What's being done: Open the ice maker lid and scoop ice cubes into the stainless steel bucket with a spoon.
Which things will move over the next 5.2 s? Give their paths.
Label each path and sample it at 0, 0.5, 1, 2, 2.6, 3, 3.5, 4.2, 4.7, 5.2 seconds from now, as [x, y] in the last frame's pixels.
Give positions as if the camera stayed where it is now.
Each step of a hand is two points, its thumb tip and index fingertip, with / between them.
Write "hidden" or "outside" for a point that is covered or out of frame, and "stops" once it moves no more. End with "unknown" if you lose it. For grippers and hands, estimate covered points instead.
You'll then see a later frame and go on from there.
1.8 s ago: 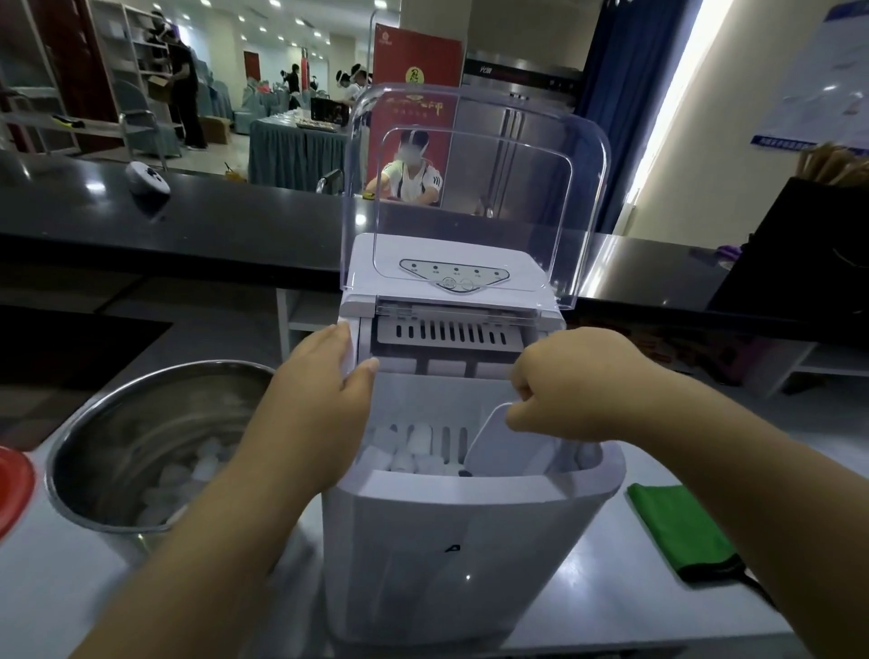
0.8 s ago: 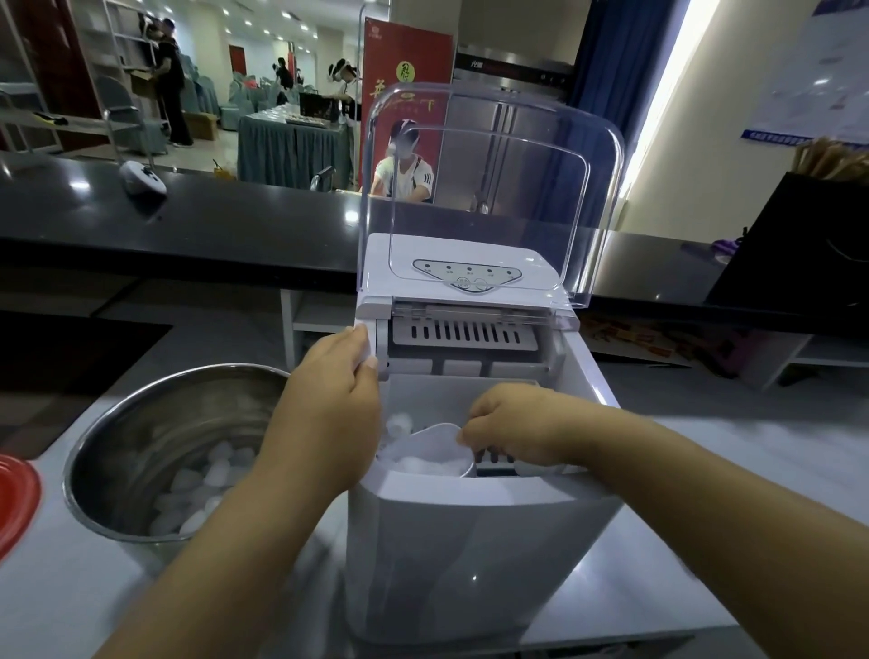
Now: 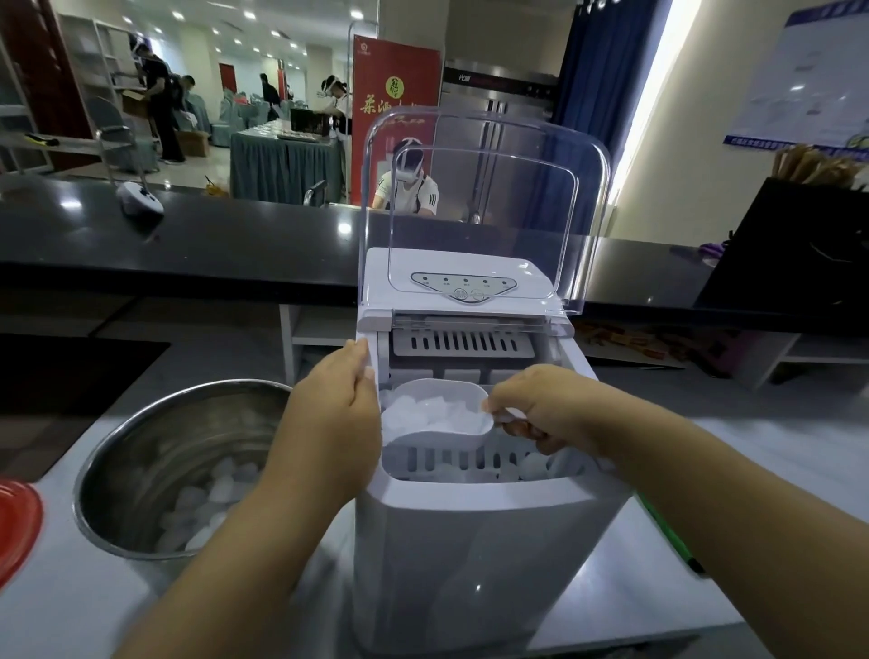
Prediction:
white plastic ice scoop: [437, 414] [441, 405] [445, 398] [321, 325] [256, 385] [248, 359] [368, 315] [532, 405] [521, 451] [447, 463]
left hand: [359, 356]/[368, 329] [361, 354]/[372, 341] [367, 352]/[397, 356] [190, 385]/[194, 370] [151, 418]/[147, 419] [153, 410]/[152, 409] [238, 360]/[236, 332] [398, 365]/[371, 317] [397, 371]/[365, 317] [383, 367]/[359, 321]
right hand: [492, 409]/[501, 422] [494, 404]/[501, 424] [497, 402]/[500, 425] [372, 318]/[380, 354] [274, 360]/[300, 365] [281, 338]/[310, 372] [421, 306]/[428, 352] [557, 368]/[566, 372] [523, 410]/[555, 420] [474, 454]/[499, 470]

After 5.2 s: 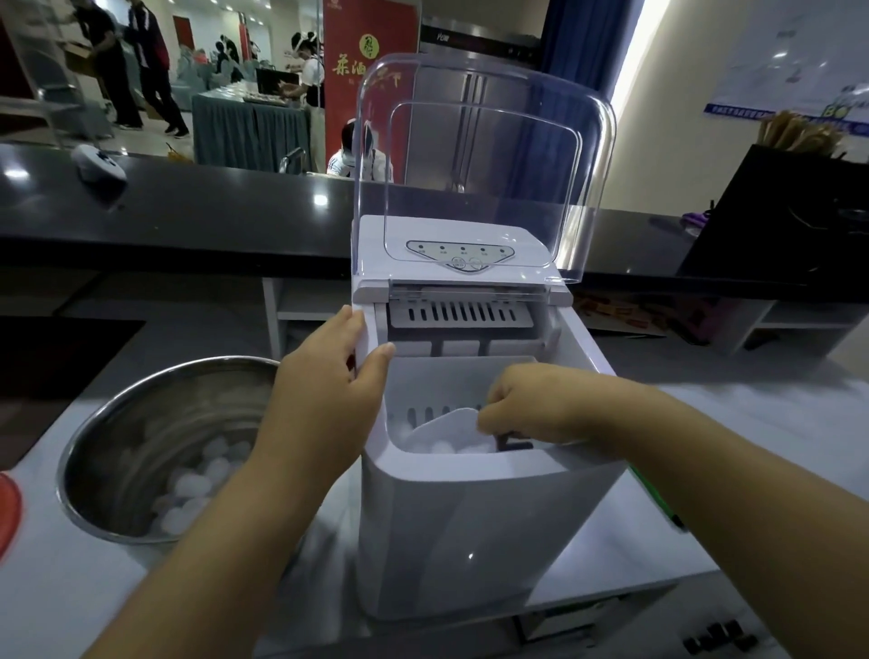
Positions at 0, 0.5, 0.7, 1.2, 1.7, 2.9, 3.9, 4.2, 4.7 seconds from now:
white plastic ice scoop: [451, 433] [439, 421] [443, 414] [448, 372] [389, 301] [255, 341] [480, 330] [525, 375] [497, 419]
left hand: [385, 338]/[356, 291] [370, 333]/[357, 293] [363, 332]/[360, 296] [353, 327]/[362, 296] [255, 322]/[276, 318] [126, 389]/[129, 412] [365, 331]/[366, 305] [405, 320]/[371, 278] [392, 333]/[364, 272]
right hand: [478, 425]/[503, 439] [473, 405]/[491, 422] [482, 397]/[506, 414] [495, 374]/[519, 397] [441, 312]/[451, 345] [285, 319]/[314, 342] [534, 315]/[553, 342] [546, 336]/[566, 346] [516, 375]/[548, 385]

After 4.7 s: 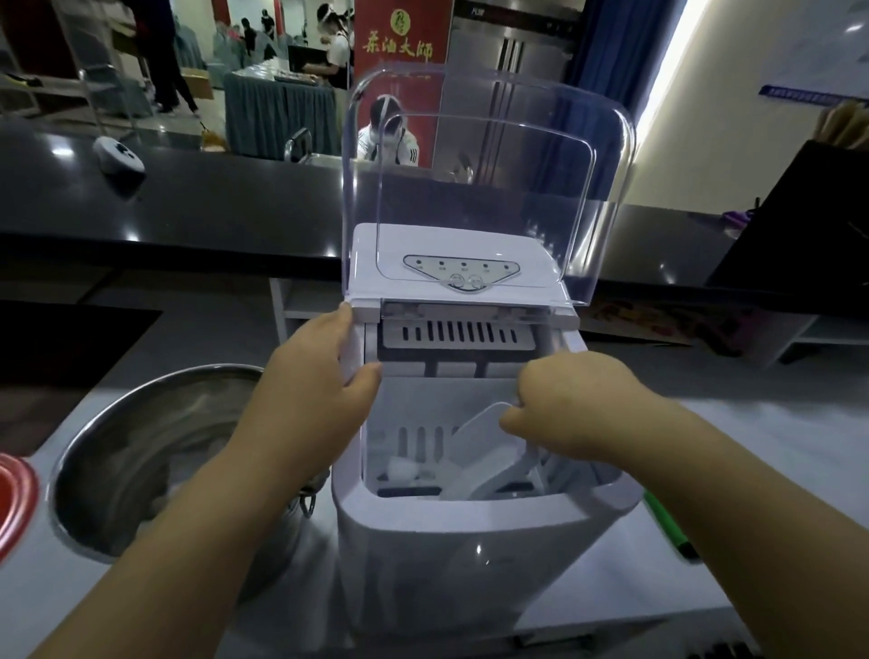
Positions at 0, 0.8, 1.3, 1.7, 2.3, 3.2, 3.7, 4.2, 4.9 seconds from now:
white plastic ice scoop: [486, 451] [420, 454] [439, 397] [410, 362] [268, 369] [295, 322] [460, 357] [504, 434] [448, 475]
left hand: [381, 357]/[356, 291] [373, 347]/[350, 289] [345, 336]/[354, 294] [283, 362]/[305, 348] [117, 402]/[110, 373] [173, 357]/[175, 323] [363, 337]/[327, 277] [399, 331]/[374, 264] [381, 328]/[359, 267]
right hand: [510, 405]/[542, 421] [453, 429]/[471, 457] [493, 396]/[511, 413] [465, 364]/[477, 408] [296, 348]/[335, 376] [340, 296]/[362, 338] [499, 320]/[525, 348] [520, 391]/[527, 401] [468, 435]/[498, 446]

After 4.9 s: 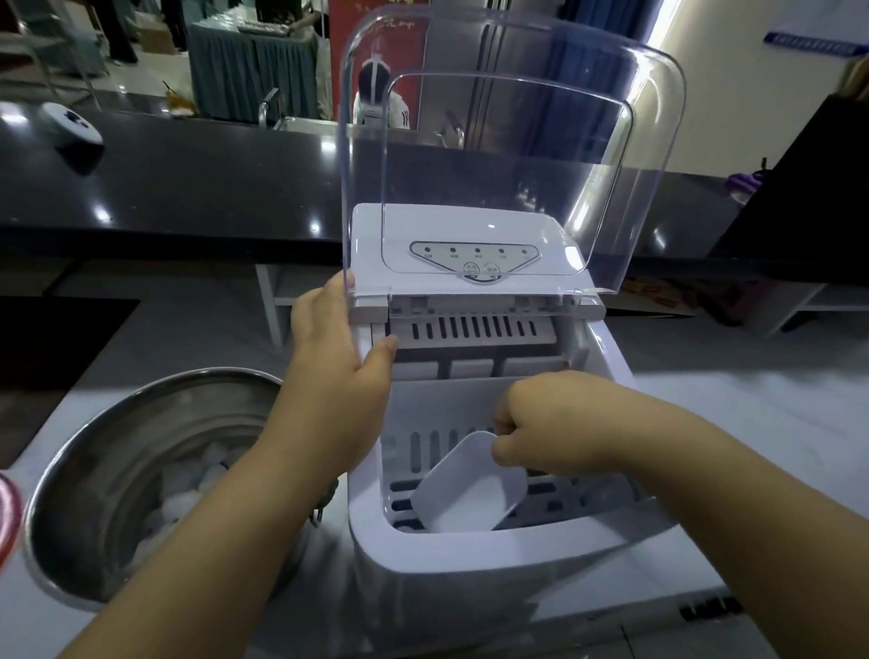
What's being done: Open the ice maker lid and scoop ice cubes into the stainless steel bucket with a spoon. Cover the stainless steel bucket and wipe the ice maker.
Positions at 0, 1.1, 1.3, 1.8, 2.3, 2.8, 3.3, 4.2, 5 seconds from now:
white plastic ice scoop: [470, 485] [447, 428] [454, 399] [344, 343] [262, 412] [225, 411] [156, 450] [133, 542] [133, 542]
left hand: [390, 328]/[362, 259] [372, 315]/[382, 265] [344, 317]/[366, 283] [148, 402]/[146, 369] [86, 458]/[79, 414] [70, 464]/[98, 454] [18, 469]/[44, 474] outside outside
right hand: [489, 442]/[522, 452] [498, 419]/[518, 440] [503, 398]/[531, 426] [383, 343]/[402, 399] [256, 404]/[306, 409] [218, 395]/[260, 388] [141, 427]/[193, 431] [60, 461]/[96, 442] outside

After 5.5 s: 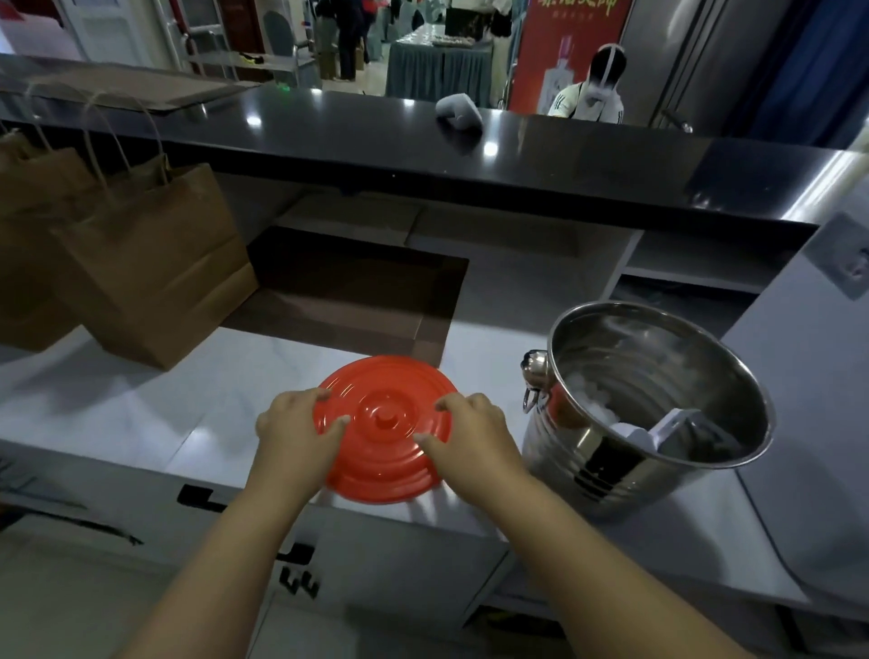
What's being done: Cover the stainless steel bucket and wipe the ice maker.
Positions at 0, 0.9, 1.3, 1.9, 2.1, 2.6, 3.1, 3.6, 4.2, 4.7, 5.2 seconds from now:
round red lid: [386, 425] [358, 385] [426, 309] [637, 355] [641, 369] [637, 374] [629, 353] stops
left hand: [344, 414]/[325, 390] [303, 393]/[258, 369] [357, 311]/[300, 273] [604, 346]/[583, 329] [617, 356]/[598, 349] [604, 344]/[534, 302] outside outside outside outside outside
right hand: [415, 428]/[434, 399] [387, 412]/[424, 350] [471, 337]/[539, 266] [699, 359]/[760, 314] [700, 375]/[745, 341] [729, 367]/[774, 329] outside outside outside outside outside

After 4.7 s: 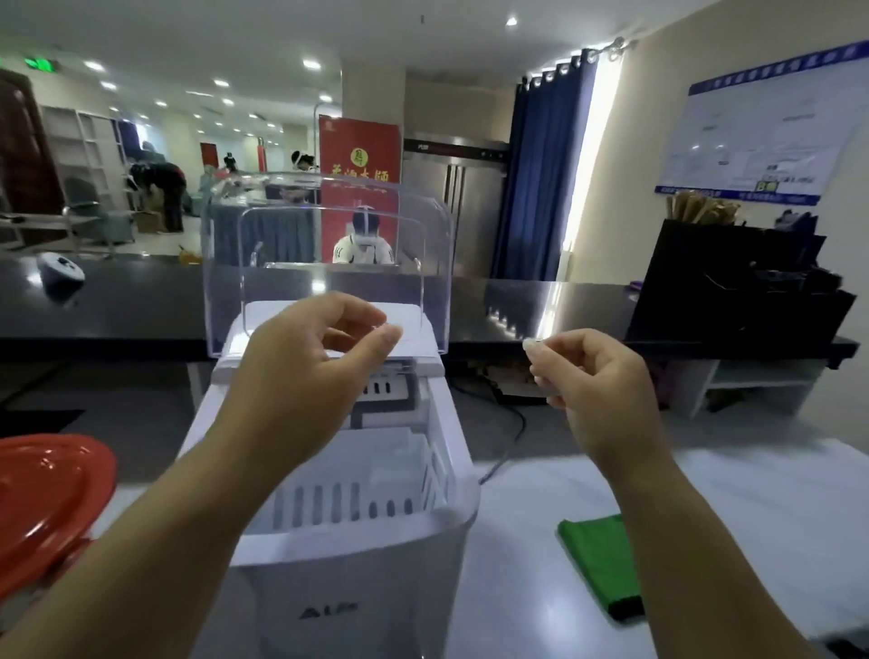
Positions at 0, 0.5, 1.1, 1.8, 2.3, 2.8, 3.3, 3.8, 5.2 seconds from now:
green cloth with black trim: [607, 563] [607, 563] [607, 563] [630, 566] [619, 518] [633, 500] [612, 463] [544, 395] [254, 193]
left hand: [399, 325]/[391, 317] [622, 447]/[619, 445] [613, 549]/[589, 538] [617, 554]/[620, 547] [607, 495]/[611, 481] [595, 474]/[608, 451] [590, 443]/[594, 424] [460, 374]/[470, 356] [227, 327]/[222, 277]
right hand: [529, 340]/[534, 353] [665, 436]/[670, 452] [684, 539]/[692, 549] [648, 586]/[648, 550] [635, 523]/[618, 521] [652, 486]/[632, 464] [607, 440]/[610, 417] [529, 375]/[538, 347] [278, 199]/[269, 170]

